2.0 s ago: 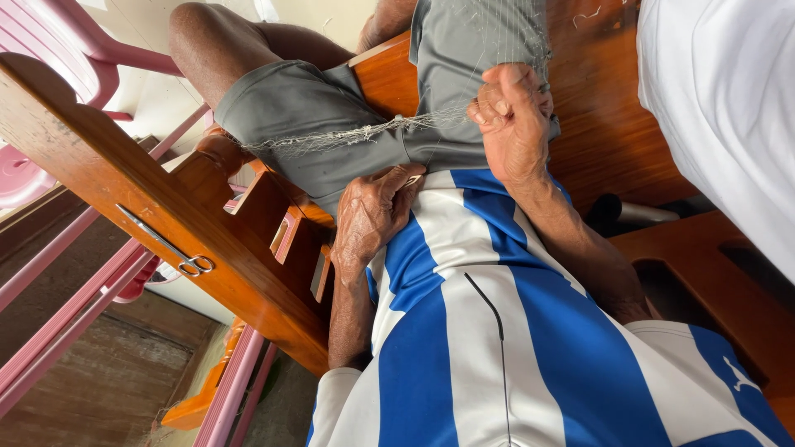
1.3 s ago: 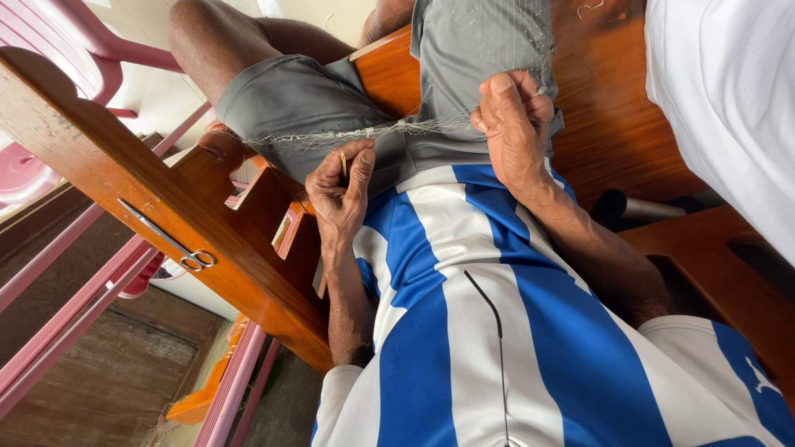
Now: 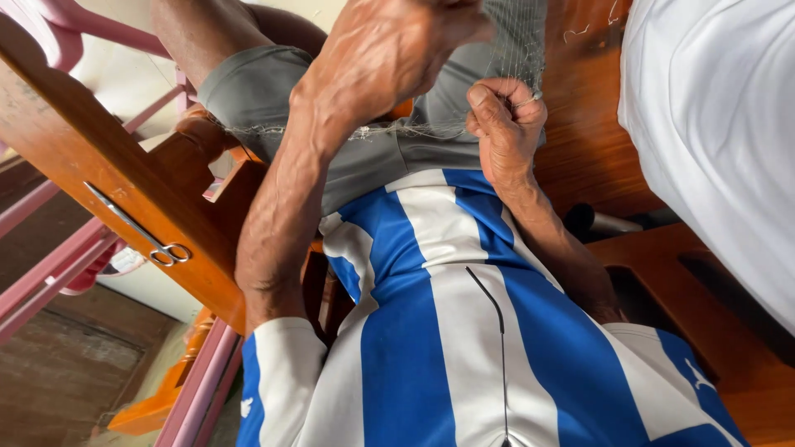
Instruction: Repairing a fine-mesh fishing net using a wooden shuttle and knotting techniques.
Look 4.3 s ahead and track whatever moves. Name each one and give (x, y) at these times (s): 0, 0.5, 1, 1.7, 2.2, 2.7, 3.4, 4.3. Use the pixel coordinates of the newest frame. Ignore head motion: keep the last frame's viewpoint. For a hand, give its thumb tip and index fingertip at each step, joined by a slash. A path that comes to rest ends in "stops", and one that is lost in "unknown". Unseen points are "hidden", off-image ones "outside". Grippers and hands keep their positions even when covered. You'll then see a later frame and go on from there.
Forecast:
wooden netting shuttle: hidden hidden hidden hidden hidden hidden (499, 86) (414, 48)
fine-mesh fishing net: (441, 130) (438, 127) (441, 126) (441, 125) (443, 125) (443, 120) (522, 38) (440, 121)
right hand: (477, 94)/(475, 93) (480, 89)/(479, 95) (487, 87)/(490, 93) (487, 89)/(489, 90) (489, 89)/(491, 93) (493, 82)/(496, 91) (499, 90)/(493, 91) (478, 78)/(477, 83)

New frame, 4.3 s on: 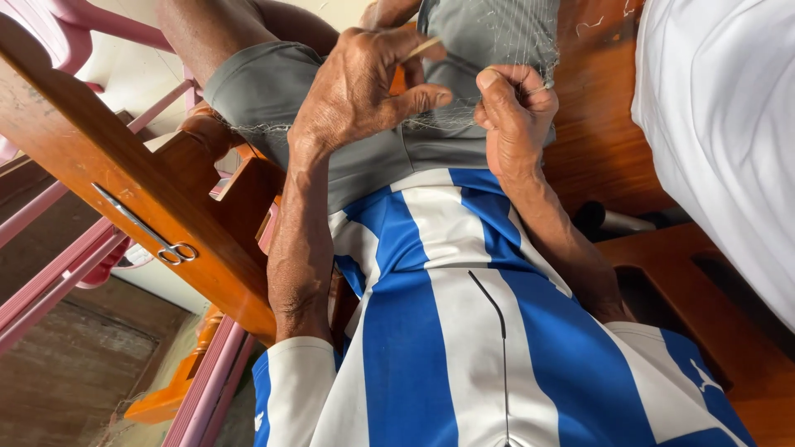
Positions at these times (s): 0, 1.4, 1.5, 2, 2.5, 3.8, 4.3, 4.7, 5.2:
wooden netting shuttle: (420, 48) (429, 197) (422, 202) (411, 66) (402, 39) (449, 44) (424, 33) (428, 38) (388, 108)
left hand: (451, 86)/(435, 70) (431, 192)/(450, 184) (431, 202)/(453, 190) (468, 75)/(466, 41) (463, 60)/(456, 73) (483, 73)/(478, 84) (473, 62)/(467, 74) (474, 70)/(465, 80) (394, 119)/(448, 88)
right hand: (487, 76)/(485, 81) (503, 82)/(484, 95) (501, 81)/(488, 101) (497, 86)/(499, 106) (488, 82)/(492, 97) (531, 57)/(511, 40) (493, 81)/(485, 69) (486, 86)/(480, 89) (494, 75)/(494, 87)

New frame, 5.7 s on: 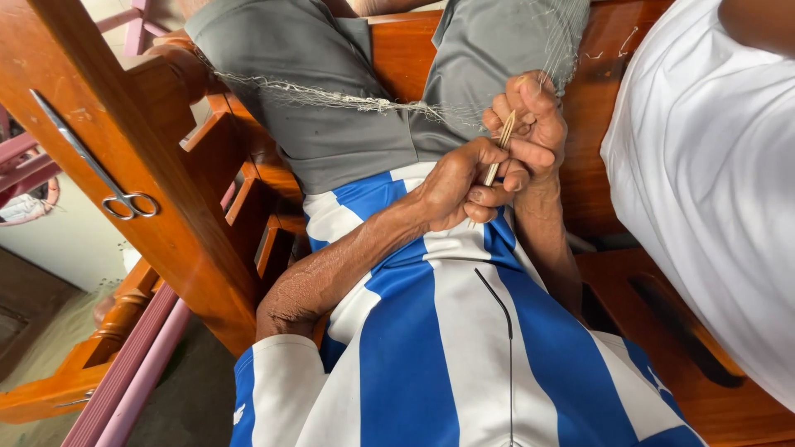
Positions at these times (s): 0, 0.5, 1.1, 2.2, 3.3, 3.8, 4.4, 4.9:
wooden netting shuttle: (501, 145) (501, 132) (493, 115) (521, 79) (457, 121) (503, 100) (520, 70) (562, 97)
fine-mesh fishing net: (450, 115) (451, 114) (446, 104) (476, 120) (458, 103) (500, 86) (514, 74) (549, 61)
left hand: (505, 156)/(508, 187) (508, 137)/(551, 151) (502, 114)/(528, 111) (524, 46)/(520, 60) (447, 130)/(462, 122) (504, 113)/(487, 110) (510, 82)/(495, 95) (543, 96)/(565, 82)
right hand: (526, 84)/(533, 107) (530, 88)/(528, 100) (534, 91)/(498, 94) (516, 96)/(505, 99) (474, 116)/(515, 59) (482, 128)/(517, 53) (481, 129)/(516, 55) (569, 117)/(501, 73)

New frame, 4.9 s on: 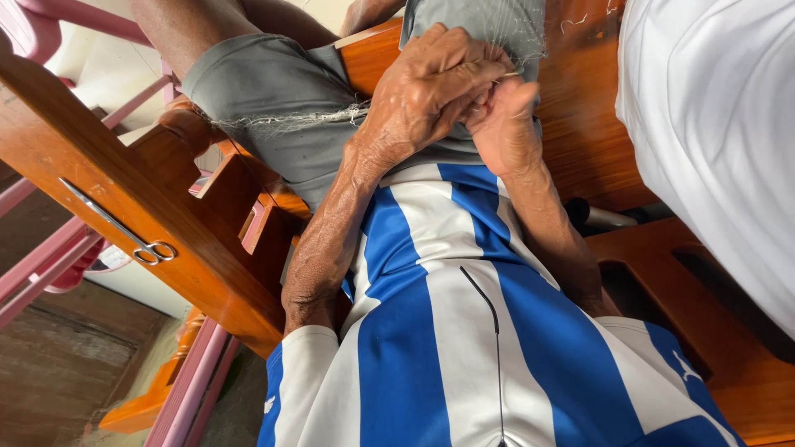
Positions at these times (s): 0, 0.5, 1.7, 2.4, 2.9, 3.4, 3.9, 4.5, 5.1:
wooden netting shuttle: (507, 76) (497, 82) hidden hidden hidden hidden (360, 199) (372, 137) (382, 83)
fine-mesh fishing net: (503, 37) (503, 25) (432, 105) (432, 111) (430, 126) (432, 126) (419, 119) (430, 102) (424, 113)
left hand: (486, 79)/(508, 59) (478, 82)/(496, 81) (408, 31)/(359, 16) (368, 18)/(325, 36) outside/(333, 27) outside/(355, 7) (373, 194)/(386, 182) (410, 214)/(427, 205) (358, 18)/(326, 45)
right hand: (531, 91)/(463, 60) (582, 52)/(447, 54) (526, 64)/(510, 75) (508, 65)/(507, 84) (464, 92)/(457, 93) (463, 95)/(459, 98) (477, 56)/(456, 64) (485, 45)/(469, 61) (452, 87)/(450, 89)

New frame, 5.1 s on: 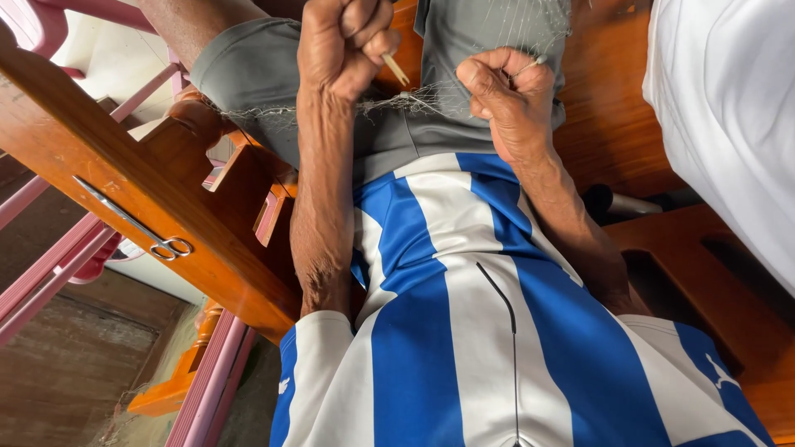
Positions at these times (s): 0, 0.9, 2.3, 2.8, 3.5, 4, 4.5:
left hand: outside/(333, 26) outside/(319, 15) unknown
right hand: (467, 69)/(465, 70) (477, 72)/(475, 67) (479, 69)/(479, 75) (477, 72)/(481, 79) (483, 67)/(474, 56) (490, 34)/(482, 52) (480, 59)/(474, 64)

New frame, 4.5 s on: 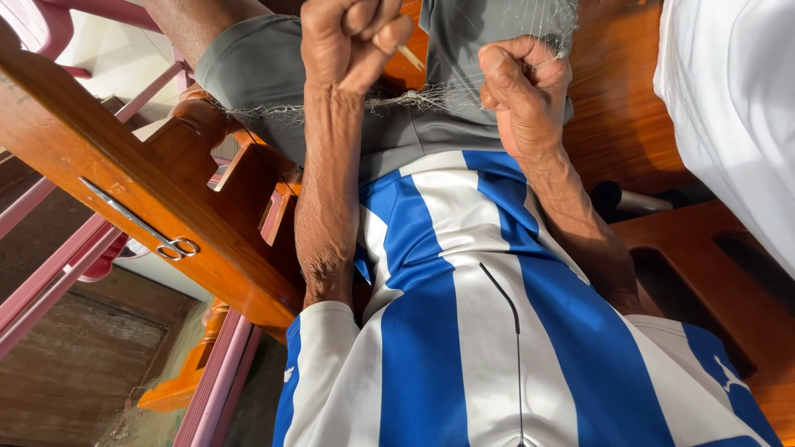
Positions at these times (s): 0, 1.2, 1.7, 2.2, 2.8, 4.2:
wooden netting shuttle: (409, 56) (395, 70) (429, 185) (480, 133) (456, 47) (479, 36)
fine-mesh fishing net: (450, 96) (451, 88) (447, 70) (438, 78) (466, 98) (450, 93)
left hand: outside/(334, 23) outside/(347, 1) (443, 172)/(446, 191) (532, 146)/(557, 185) (421, 79)/outside (427, 30)/outside
right hand: (490, 59)/(484, 63) (484, 56)/(482, 46) (482, 70)/(503, 50) (483, 74)/(500, 65) (511, 58)/(513, 76) (504, 69)/(514, 80)

